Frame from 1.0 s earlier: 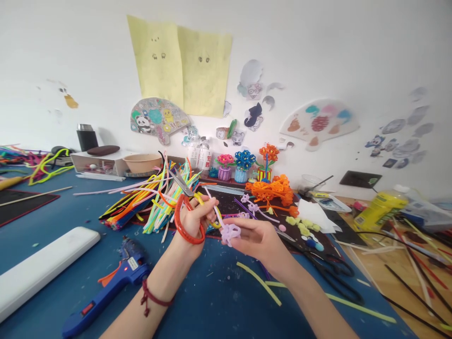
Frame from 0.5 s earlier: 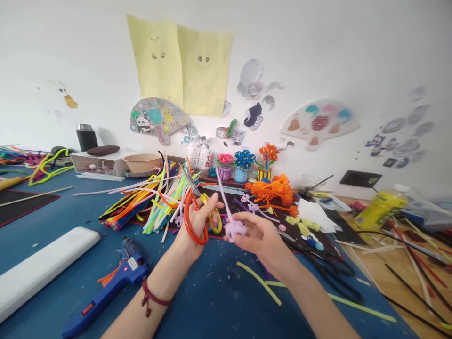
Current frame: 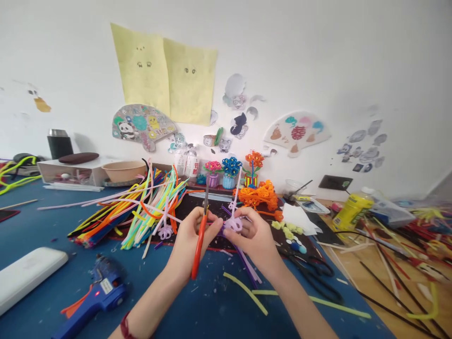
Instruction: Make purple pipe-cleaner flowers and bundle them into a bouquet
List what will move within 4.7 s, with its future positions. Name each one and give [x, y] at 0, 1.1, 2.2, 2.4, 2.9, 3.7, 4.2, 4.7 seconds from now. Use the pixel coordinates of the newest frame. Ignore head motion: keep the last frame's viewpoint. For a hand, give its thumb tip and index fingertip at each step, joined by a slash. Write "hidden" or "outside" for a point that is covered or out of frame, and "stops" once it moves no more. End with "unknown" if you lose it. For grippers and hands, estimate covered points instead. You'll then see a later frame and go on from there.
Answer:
red and yellow handled scissors: [203, 219] [190, 213] [193, 214] [196, 215] [197, 215] [197, 215] [202, 218] [198, 217]
light purple pipe-cleaner flower with stem: [233, 223] [224, 231] [223, 237] [224, 238] [224, 238] [227, 228] [225, 234] [223, 232]
left hand: [225, 220]/[214, 223] [218, 216]/[210, 220] [221, 217]/[213, 225] [221, 218]/[212, 231] [221, 218]/[212, 232] [222, 216]/[212, 220] stops
right hand: [224, 233]/[234, 220] [225, 240]/[221, 223] [224, 250]/[217, 229] [224, 248]/[216, 231] [224, 250]/[215, 229] [223, 239]/[225, 221] [216, 249]/[222, 222] [219, 245]/[220, 216]

